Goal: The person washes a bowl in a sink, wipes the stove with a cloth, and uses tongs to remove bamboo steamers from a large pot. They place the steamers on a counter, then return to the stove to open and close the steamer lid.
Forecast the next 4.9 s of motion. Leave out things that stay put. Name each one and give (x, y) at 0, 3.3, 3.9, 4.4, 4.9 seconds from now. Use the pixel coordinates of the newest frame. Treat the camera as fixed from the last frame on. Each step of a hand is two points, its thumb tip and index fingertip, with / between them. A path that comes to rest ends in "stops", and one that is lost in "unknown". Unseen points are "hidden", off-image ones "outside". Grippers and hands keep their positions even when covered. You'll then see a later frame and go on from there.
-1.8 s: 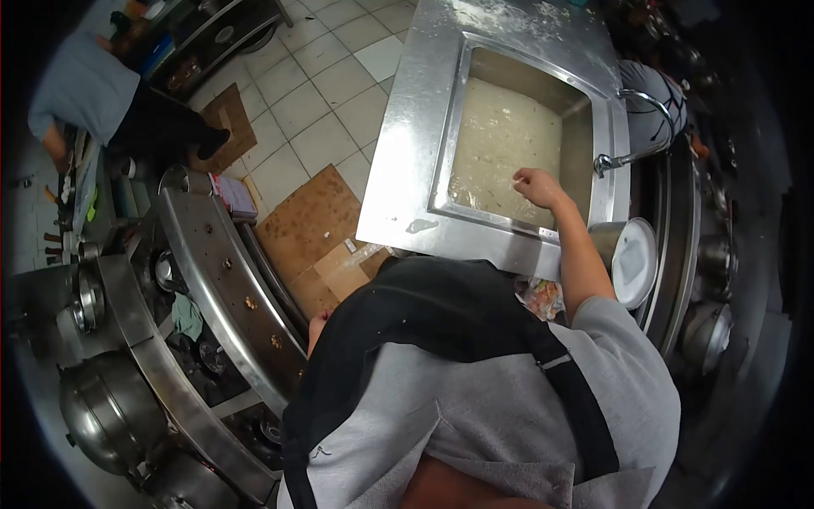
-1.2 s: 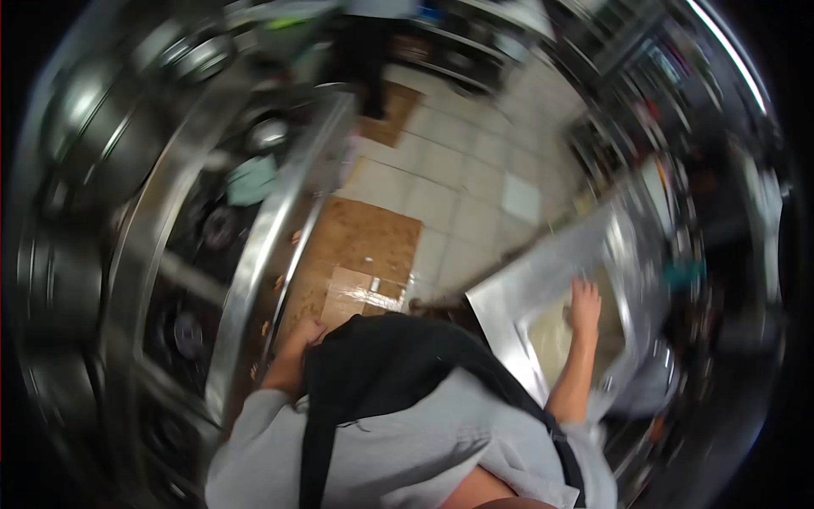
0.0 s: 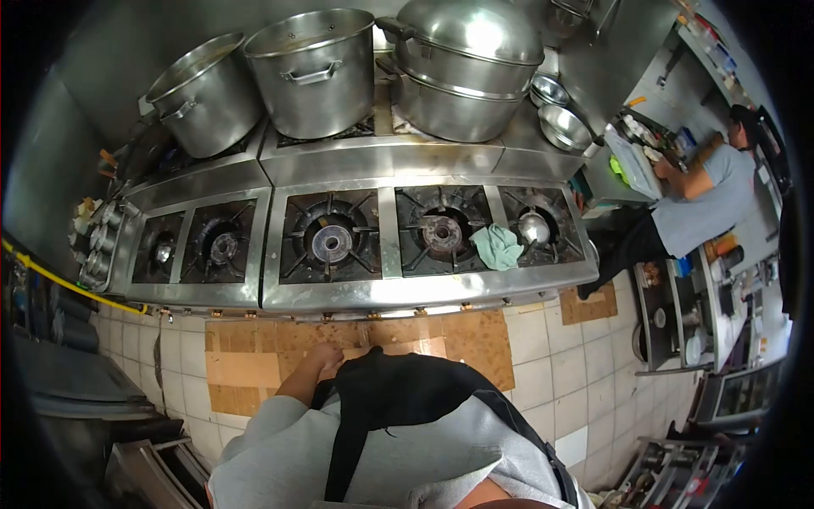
green cloth: (496, 246) (606, 248) (470, 180) (489, 189) (455, 183)
right hand: (484, 411)/(488, 411) (608, 246)/(611, 240) (477, 180)/(479, 175) (459, 177)/(466, 177) (453, 172)/(454, 169)

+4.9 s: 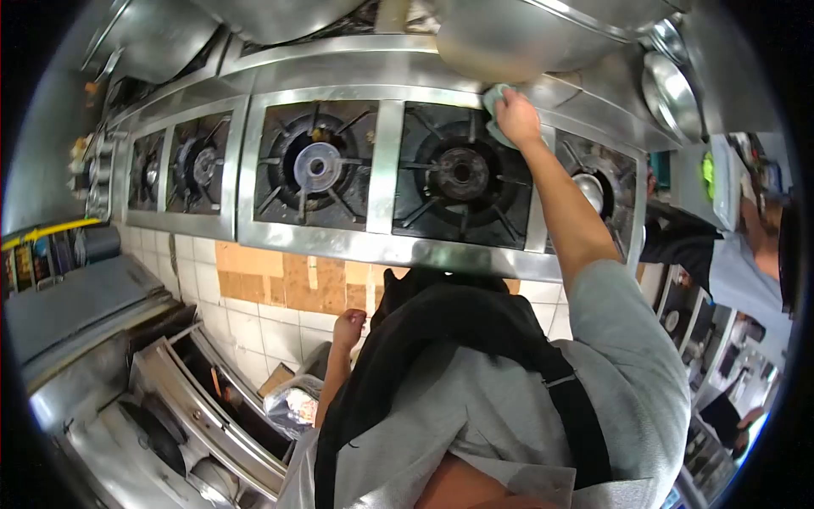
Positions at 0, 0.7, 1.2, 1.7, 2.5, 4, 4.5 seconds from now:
green cloth: (496, 112) (348, 254) (140, 173) (168, 140) (168, 140) (168, 140) hidden
left hand: (363, 309)/(363, 313) (358, 260)/(333, 239) (146, 177)/(125, 193) (309, 126)/(307, 107) (561, 205)/(555, 187) unknown
right hand: (495, 99)/(499, 93) (339, 268)/(344, 255) (469, 230)/(469, 211) (507, 181)/(497, 165) unknown

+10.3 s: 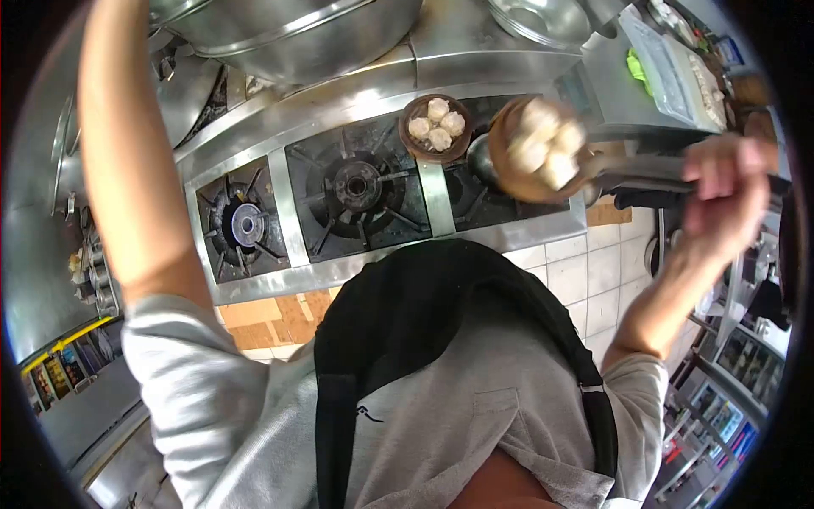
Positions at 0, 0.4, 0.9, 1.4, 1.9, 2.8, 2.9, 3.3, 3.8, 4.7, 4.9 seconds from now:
long metal tongs: hidden (561, 236) (591, 162) (548, 128) (520, 133) (496, 127) (490, 124) (490, 95) (580, 103) (697, 394) (692, 411)
bamboo basket of dumplings: (435, 127) (435, 127) (434, 129) (424, 136) (424, 136) (410, 145) (410, 145) (413, 144) (431, 149) (680, 360) (681, 374)
bamboo basket of dumplings: hidden (439, 201) (440, 199) (440, 198) (444, 201) (426, 215) (426, 214) (416, 224) (469, 221) (666, 401) (661, 408)

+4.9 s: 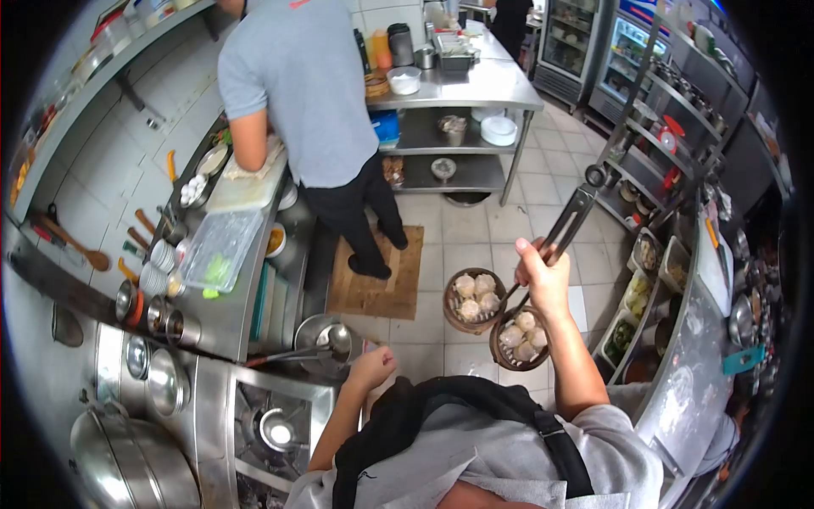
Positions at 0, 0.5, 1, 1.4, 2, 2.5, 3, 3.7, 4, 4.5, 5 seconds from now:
long metal tongs: (553, 246) (580, 146) (554, 46) (527, 21) (503, 18) (431, 95) (413, 291) (249, 357) (230, 340) (235, 362) (96, 371)
bamboo basket of dumplings: (474, 299) (514, 177) (511, 73) (498, 44) (487, 50) (499, 46) hidden hidden hidden hidden hidden
bamboo basket of dumplings: (521, 338) (541, 221) (535, 108) (515, 69) (497, 65) (506, 59) hidden hidden hidden hidden hidden
left hand: (393, 359)/(387, 358) (388, 321)/(385, 322) (375, 255)/(372, 262) (416, 276)/(415, 288) (442, 263)/(440, 276) (472, 305)/(470, 315) (509, 387)/(513, 392) (261, 507)/(259, 507) outside unknown
right hand: (520, 238)/(527, 258) (571, 125)/(575, 141) (549, 24)/(553, 33) (522, 5)/(523, 14) (494, 9)/(496, 15) (431, 100)/(431, 99) (424, 289)/(416, 282) (249, 371)/(253, 368) (229, 356)/(233, 353) (220, 360)/(229, 363) (50, 353)/(64, 356)

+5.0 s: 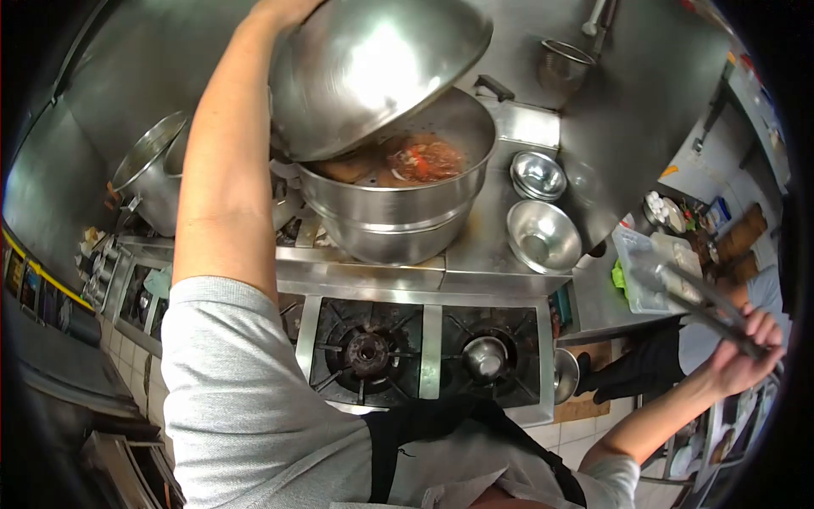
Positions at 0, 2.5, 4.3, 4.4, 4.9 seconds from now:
long metal tongs: (715, 312) hidden (635, 120) (665, 169) (725, 394)
domed steel steamer lid: (375, 66) hidden (384, 92) (404, 105) (434, 121)
bamboo basket of red braised food: (425, 162) (425, 162) (624, 226) (636, 270) (627, 420)
bamboo basket of red braised food: (343, 165) (343, 165) (543, 144) (572, 185) (638, 362)

